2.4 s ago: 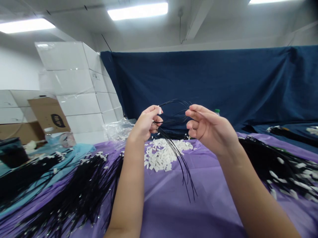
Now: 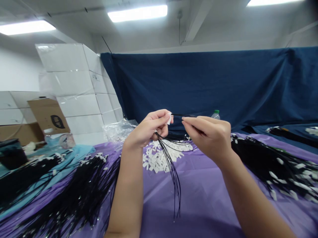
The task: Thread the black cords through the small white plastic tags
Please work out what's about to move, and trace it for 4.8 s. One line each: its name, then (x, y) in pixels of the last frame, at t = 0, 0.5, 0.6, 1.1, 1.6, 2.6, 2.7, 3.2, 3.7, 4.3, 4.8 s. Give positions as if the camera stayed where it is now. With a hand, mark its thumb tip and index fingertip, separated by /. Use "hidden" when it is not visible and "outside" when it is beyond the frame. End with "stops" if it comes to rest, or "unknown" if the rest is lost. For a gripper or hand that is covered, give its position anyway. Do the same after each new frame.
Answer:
bundle of black cords: (164, 144) (164, 144) (164, 144) (165, 144) (166, 144) (168, 143) (169, 143) (169, 137) stops
small white plastic tag: (169, 118) (170, 120) (169, 119) (171, 118) (173, 119) (175, 120) (175, 120) (166, 113) (165, 113) (168, 115) (171, 113)
left hand: (173, 114)/(171, 123) (174, 115)/(171, 124) (173, 114)/(171, 123) (174, 113)/(173, 123) (176, 114)/(174, 124) (178, 113)/(177, 123) (178, 113)/(176, 123) (167, 109)/(167, 117) (167, 110)/(167, 117) (171, 112)/(170, 119) (174, 109)/(172, 118)
right hand: (188, 122)/(185, 126) (189, 122)/(185, 127) (189, 122)/(184, 127) (189, 121)/(184, 124) (185, 120)/(183, 122) (186, 119)/(184, 121) (187, 118)/(184, 119) (178, 133)/(176, 136) (172, 136)/(167, 139) (241, 94)/(222, 96) (185, 119)/(187, 123)

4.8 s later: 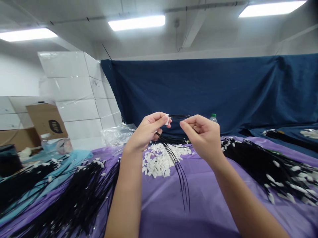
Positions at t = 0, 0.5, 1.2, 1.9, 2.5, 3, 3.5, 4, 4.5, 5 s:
bundle of black cords: (165, 142) (166, 142) (167, 143) (166, 129) (167, 130) (167, 129) (166, 129) (166, 130) (169, 129) (163, 130)
small white plastic tag: (167, 120) (169, 121) (172, 122) (156, 114) (157, 112) (154, 113) (153, 111) (154, 112) (157, 113) (151, 112)
left hand: (170, 116)/(169, 124) (173, 118)/(171, 125) (177, 123)/(175, 127) (160, 111)/(161, 116) (158, 109)/(161, 115) (158, 110)/(158, 116) (157, 108)/(157, 115) (158, 109)/(157, 115) (160, 110)/(160, 116) (154, 110)/(154, 115)
right hand: (181, 125)/(183, 129) (183, 125)/(183, 130) (183, 126)/(182, 132) (170, 142)/(168, 141) (166, 139)/(162, 139) (165, 140)/(162, 143) (163, 144)/(161, 145) (162, 142)/(160, 147) (165, 137)/(162, 140) (176, 133)/(174, 135)

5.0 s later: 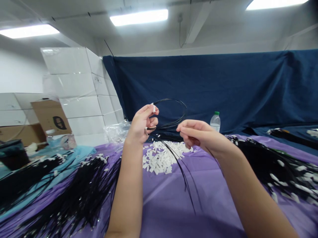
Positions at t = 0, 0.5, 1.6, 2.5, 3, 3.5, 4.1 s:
bundle of black cords: (166, 126) (167, 126) (167, 139) (167, 139) (169, 140) (168, 125) (169, 124)
small white plastic tag: (154, 108) (154, 108) (169, 113) (171, 116) (174, 117) (155, 106) (158, 107)
left hand: (157, 105)/(157, 110) (157, 106)/(159, 108) (171, 110)/(173, 117) (173, 112)/(176, 118) (177, 114)/(179, 120) (160, 102)/(161, 106) (162, 102)/(164, 106)
right hand: (180, 129)/(178, 131) (218, 98)/(201, 100) (186, 122)/(184, 127) (185, 124)/(182, 129) (183, 124)/(179, 128) (172, 136)/(170, 136) (169, 134)/(170, 139)

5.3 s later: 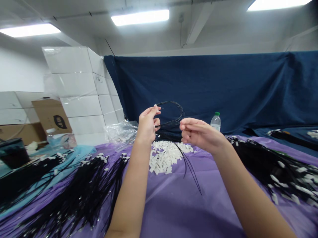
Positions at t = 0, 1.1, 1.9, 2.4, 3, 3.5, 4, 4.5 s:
bundle of black cords: (169, 124) (169, 136) (170, 137) (171, 139) (172, 139) (172, 139) (168, 126) (168, 125)
small white plastic tag: (156, 108) (169, 110) (173, 113) (177, 114) (178, 115) (177, 115) (154, 107) (155, 106)
left hand: (159, 104)/(161, 108) (172, 107)/(175, 112) (176, 110)/(179, 114) (179, 111)/(183, 117) (181, 112)/(182, 120) (180, 113)/(182, 119) (157, 103)/(160, 106) (158, 102)/(160, 105)
right hand: (186, 125)/(180, 123) (186, 122)/(185, 125) (187, 122)/(187, 126) (186, 121)/(183, 122) (186, 122)/(181, 124) (185, 121)/(183, 121) (185, 126)/(187, 130) (167, 140)/(165, 140)

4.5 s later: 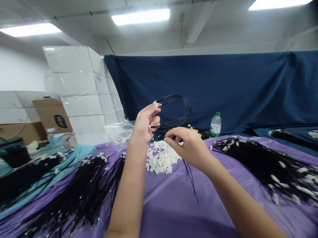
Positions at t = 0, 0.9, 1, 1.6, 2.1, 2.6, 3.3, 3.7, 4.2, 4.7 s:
bundle of black cords: (169, 124) (170, 121) (170, 120) (167, 119) (169, 119) (169, 135) stops
small white plastic tag: (156, 105) (158, 105) (158, 105) (153, 106) (153, 105) (167, 108) (172, 111) stops
left hand: (159, 102)/(161, 105) (156, 102)/(162, 104) (157, 102)/(162, 104) (153, 103)/(158, 105) (156, 101)/(158, 104) (169, 106)/(173, 110) (174, 108)/(176, 113) stops
right hand: (168, 140)/(166, 140) (164, 133)/(165, 138) (164, 133)/(165, 137) (199, 117)/(192, 117) (242, 94)/(225, 93) (189, 120)/(187, 121) (187, 122)/(183, 122) (188, 121)/(183, 122) (188, 122)/(182, 123) (189, 122)/(182, 125)

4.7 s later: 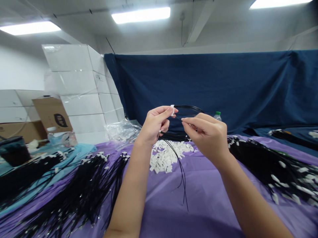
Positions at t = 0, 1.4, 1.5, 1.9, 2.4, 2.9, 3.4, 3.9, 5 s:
bundle of black cords: (170, 136) (171, 137) (170, 136) (165, 123) (170, 122) (173, 121) (176, 120) (176, 120) (175, 126)
small white plastic tag: (172, 110) (174, 111) (170, 109) (150, 103) (155, 103) (161, 105) stops
left hand: (175, 107)/(178, 111) (177, 109)/(179, 114) (173, 107)/(175, 111) (154, 100)/(156, 103) (158, 100)/(160, 103) (164, 101)/(166, 105) (166, 102)/(169, 106) stops
right hand: (190, 121)/(183, 124) (188, 121)/(182, 121) (191, 119)/(185, 117) (171, 134)/(170, 132) (168, 134)/(165, 135) (171, 132)/(170, 135) (173, 131)/(173, 134) (174, 132)/(172, 133) (217, 102)/(211, 101)

